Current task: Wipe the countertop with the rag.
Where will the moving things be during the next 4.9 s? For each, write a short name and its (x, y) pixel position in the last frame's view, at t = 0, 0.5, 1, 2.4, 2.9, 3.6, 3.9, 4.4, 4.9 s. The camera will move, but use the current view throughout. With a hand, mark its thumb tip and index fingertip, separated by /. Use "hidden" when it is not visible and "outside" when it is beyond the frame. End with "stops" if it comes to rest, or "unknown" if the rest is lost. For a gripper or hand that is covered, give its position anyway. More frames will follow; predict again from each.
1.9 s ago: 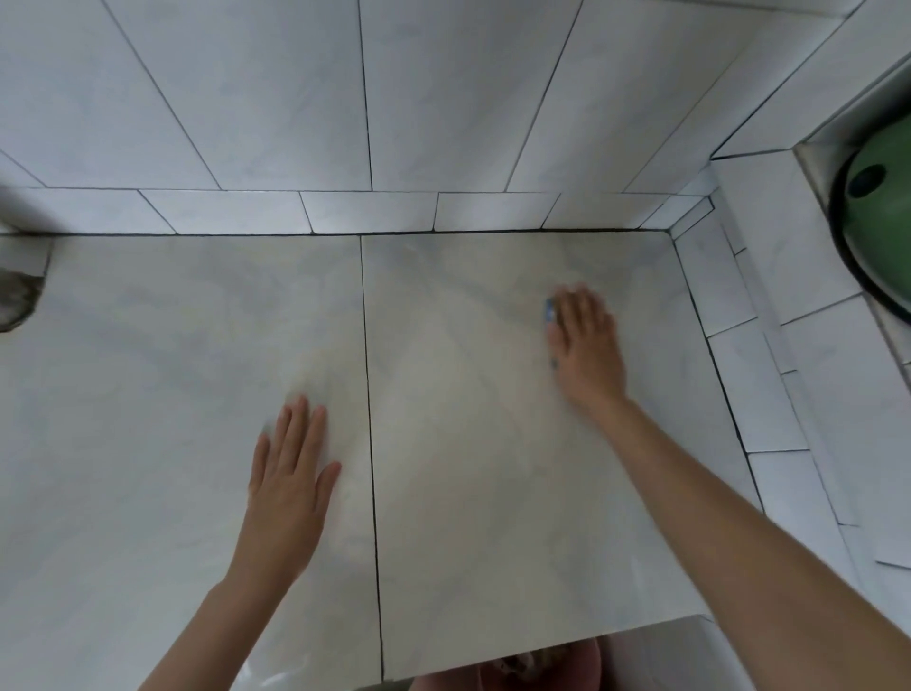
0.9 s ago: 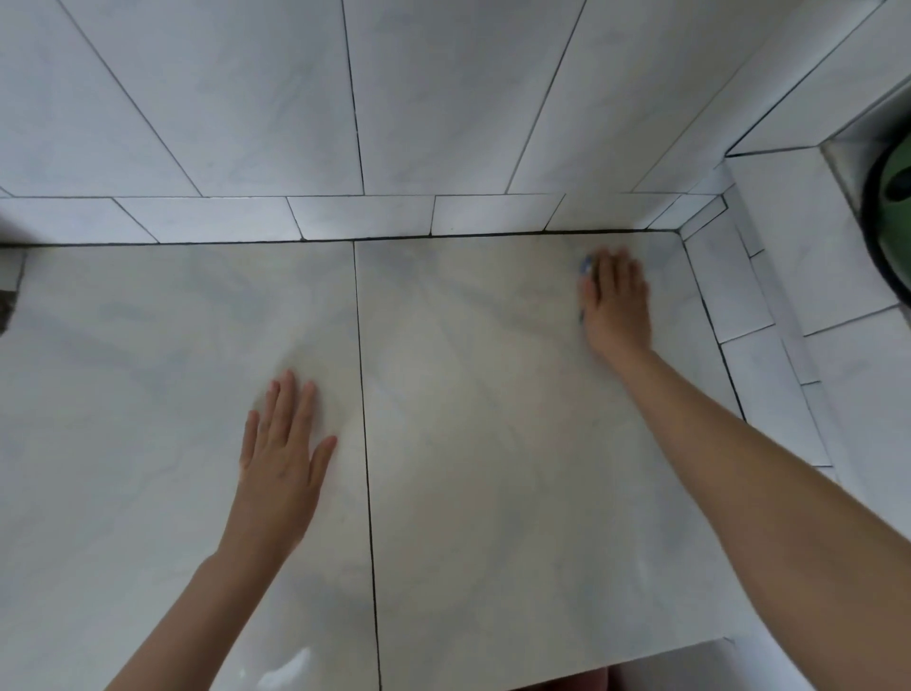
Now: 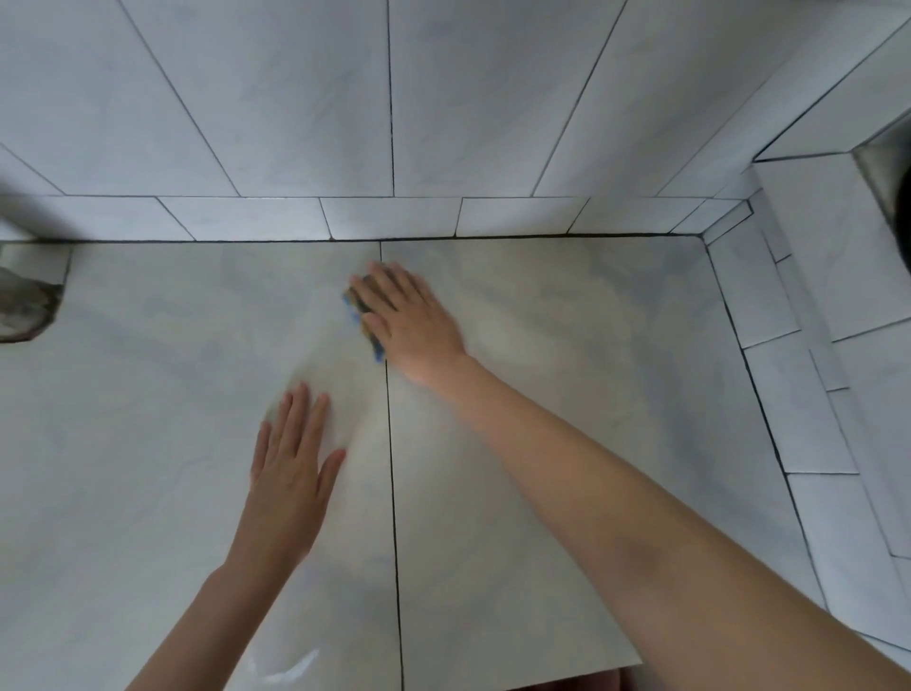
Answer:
blue and yellow striped rag: (377, 316) (533, 276) (332, 310) (677, 438) (426, 446) (447, 342) (393, 430) (576, 317) (424, 340)
left hand: (342, 442)/(322, 394) (336, 449)/(319, 396) (310, 454)/(288, 400) (288, 549)/(275, 482) (290, 551)/(274, 482) (293, 547)/(274, 482) (291, 543)/(275, 482) (290, 549)/(275, 481) (298, 533)/(279, 470)
right hand: (369, 308)/(360, 273) (502, 279)/(510, 265) (295, 348)/(288, 304) (645, 440)/(652, 430) (390, 505)/(388, 449) (402, 379)/(412, 335) (375, 485)/(356, 435) (536, 320)/(559, 286) (399, 387)/(393, 346)

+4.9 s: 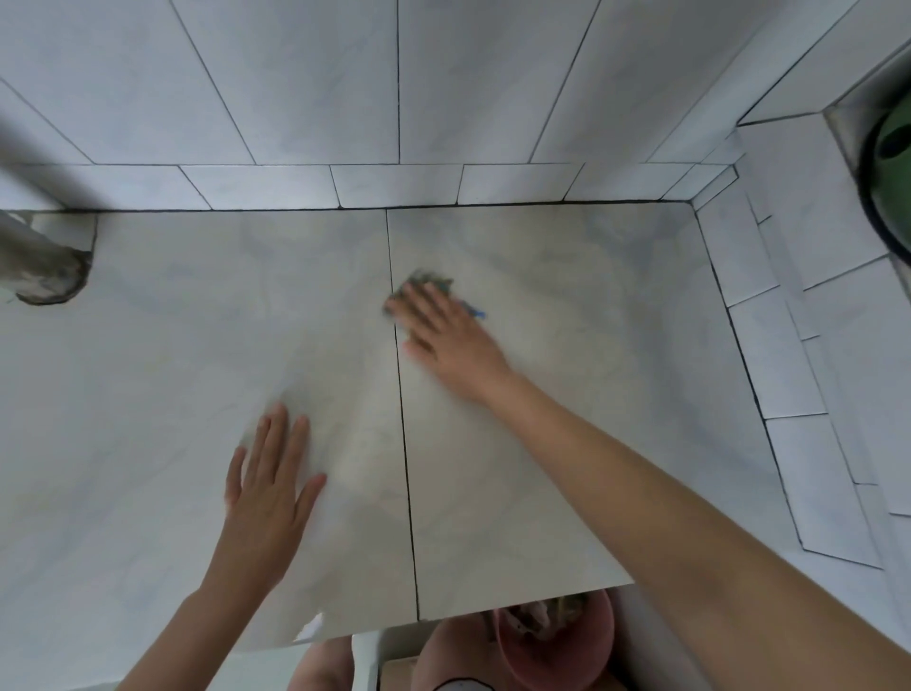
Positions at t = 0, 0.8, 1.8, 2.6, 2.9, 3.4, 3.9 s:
blue and yellow striped rag: (430, 301) (350, 342) (373, 576) (292, 517) (151, 598) (305, 497) (161, 489)
left hand: (321, 470)/(301, 418) (303, 472)/(282, 424) (186, 566)/(156, 511) (69, 563)/(42, 505) (57, 559)/(31, 501) (55, 554)/(26, 495) (43, 498)/(8, 443)
right hand: (408, 343)/(400, 308) (321, 396)/(325, 359) (311, 620)/(347, 551) (234, 536)/(281, 485) (129, 624)/(155, 559) (280, 497)/(306, 452) (118, 510)/(130, 458)

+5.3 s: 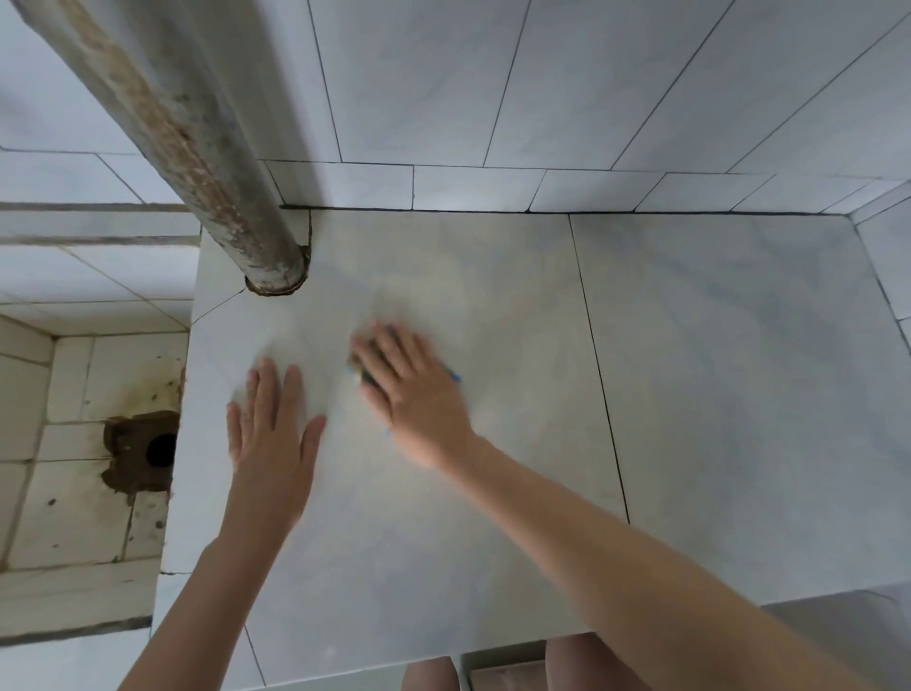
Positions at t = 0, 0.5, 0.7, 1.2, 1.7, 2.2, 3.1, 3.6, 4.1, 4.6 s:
blue and yellow striped rag: (399, 360) (572, 259) (486, 249) (416, 287) (496, 240) (336, 237) (435, 322) (406, 370) (343, 359) (363, 242)
left hand: (319, 416)/(290, 369) (327, 393)/(298, 346) (327, 393)/(299, 346) (326, 389)/(296, 350) (327, 395)/(298, 348) (319, 396)/(292, 349) (312, 420)/(285, 371) (296, 461)/(266, 413) (294, 463)/(266, 416) (285, 481)/(255, 429)
right hand: (369, 375)/(368, 347) (558, 245)/(589, 224) (461, 237)/(495, 208) (407, 315)/(408, 281) (479, 244)/(496, 206) (319, 256)/(303, 217) (428, 350)/(415, 311) (407, 399)/(390, 361) (342, 389)/(321, 352) (350, 270)/(340, 233)

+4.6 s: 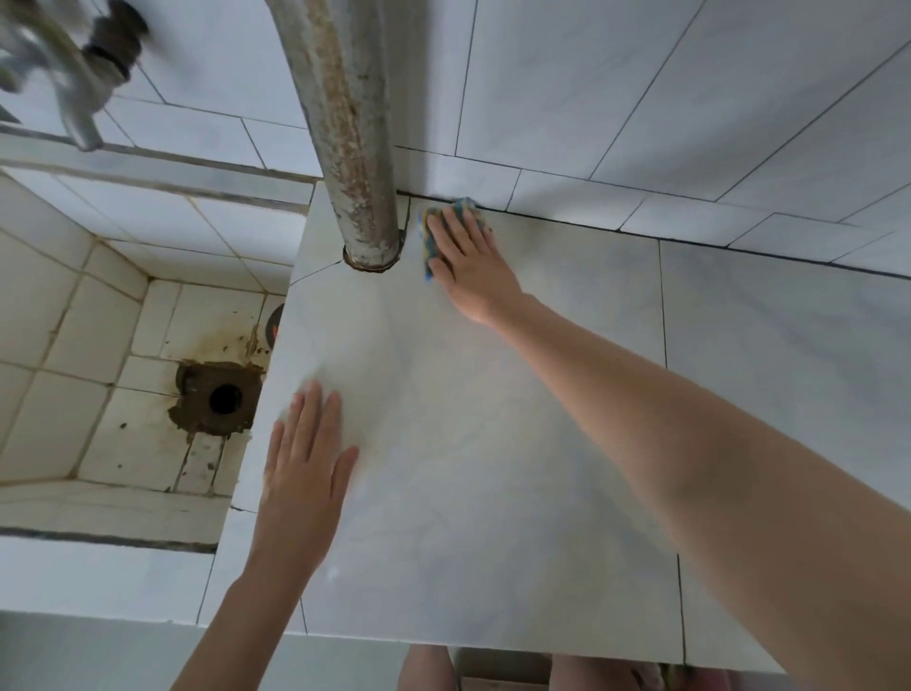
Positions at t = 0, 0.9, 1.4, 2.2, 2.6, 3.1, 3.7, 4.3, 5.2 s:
blue and yellow striped rag: (454, 235) (458, 459) (382, 540) (419, 589) (626, 588) (528, 510) (308, 547) (261, 501) (312, 225)
left hand: (354, 447)/(332, 393) (317, 548)/(301, 485) (306, 564)/(291, 502) (306, 592)/(287, 526) (325, 584)/(284, 529) (327, 587)/(283, 526) (166, 615)/(143, 551) (95, 573)/(42, 529) (99, 562)/(33, 529)
right hand: (437, 260)/(433, 224) (445, 491)/(443, 439) (358, 578)/(357, 516) (397, 625)/(403, 561) (608, 617)/(618, 572) (509, 554)/(510, 510) (279, 590)/(278, 523) (235, 541)/(237, 476) (281, 242)/(312, 196)

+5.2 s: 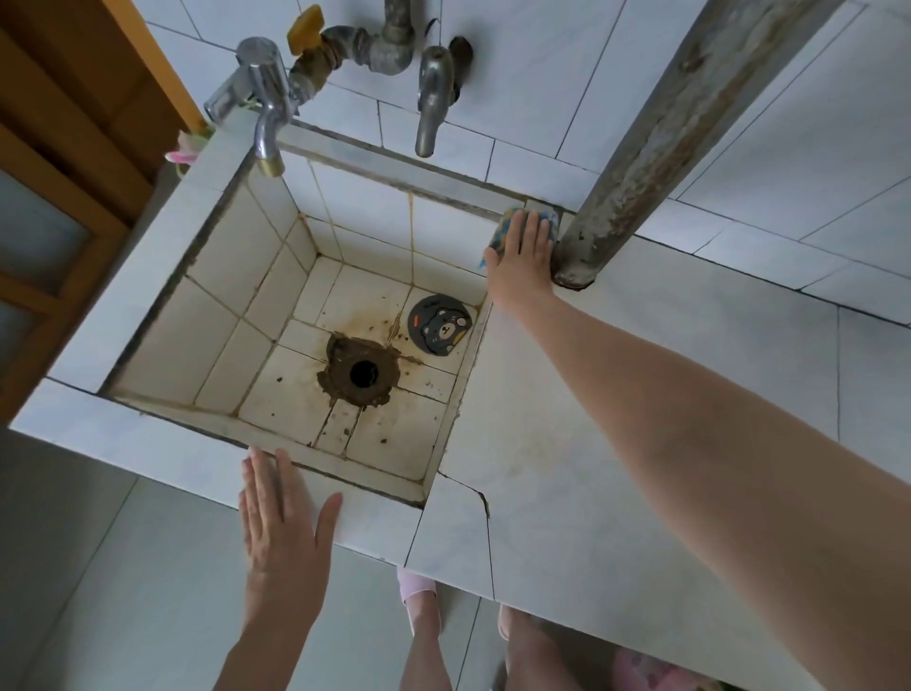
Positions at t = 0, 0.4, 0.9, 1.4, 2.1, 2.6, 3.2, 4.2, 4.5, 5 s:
blue and yellow striped rag: (521, 238) (509, 292) (579, 356) (493, 337) (571, 310) (541, 410) (502, 504) (480, 541) (657, 589) (811, 684)
left hand: (338, 494)/(282, 454) (338, 492)/(282, 453) (342, 499)/(283, 457) (357, 509)/(293, 464) (379, 511)/(317, 467) (396, 519)/(329, 471) (394, 554)/(355, 496) (399, 579)/(380, 513) (455, 594)/(446, 524) (467, 593)/(446, 523)
right hand: (493, 249)/(526, 214) (493, 303)/(501, 266) (562, 379)/(571, 344) (471, 363)/(466, 323) (542, 317)/(564, 285) (534, 439)/(525, 399) (494, 540)/(486, 489) (462, 575)/(464, 522) (634, 609)/(643, 560) (775, 673)/(810, 647)

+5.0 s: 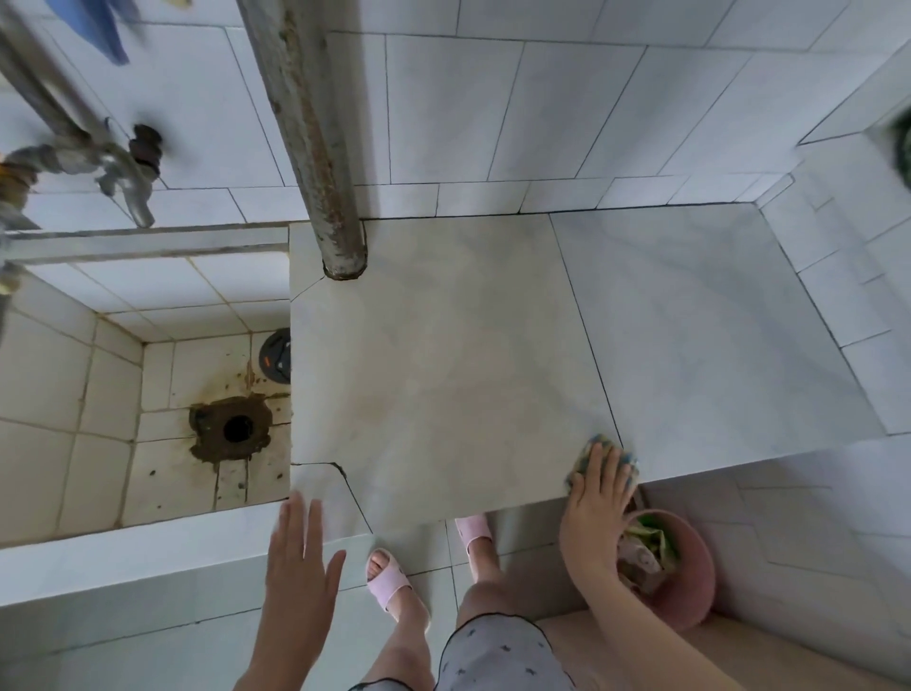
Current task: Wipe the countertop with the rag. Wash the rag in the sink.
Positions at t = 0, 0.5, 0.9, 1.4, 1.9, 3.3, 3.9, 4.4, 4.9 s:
blue and yellow striped rag: (604, 467) (427, 496) (358, 498) (252, 518) (189, 452) (55, 337) (52, 330) (43, 331) (52, 337)
chrome faucet lever handle: outside outside outside outside outside outside outside (39, 249) (39, 249)
left hand: (341, 536)/(318, 500) (332, 537)/(320, 498) (309, 539)/(311, 508) (198, 579)/(204, 545) (116, 493)/(125, 467) (22, 319)/(39, 309) (20, 314)/(37, 302) (13, 314)/(32, 302) (15, 319)/(31, 308)
right hand: (580, 473)/(599, 446) (424, 541)/(408, 476) (376, 539)/(331, 488) (294, 568)/(219, 532) (195, 440)/(182, 435) outside outside (37, 286)/(47, 249) (73, 317)/(76, 316)

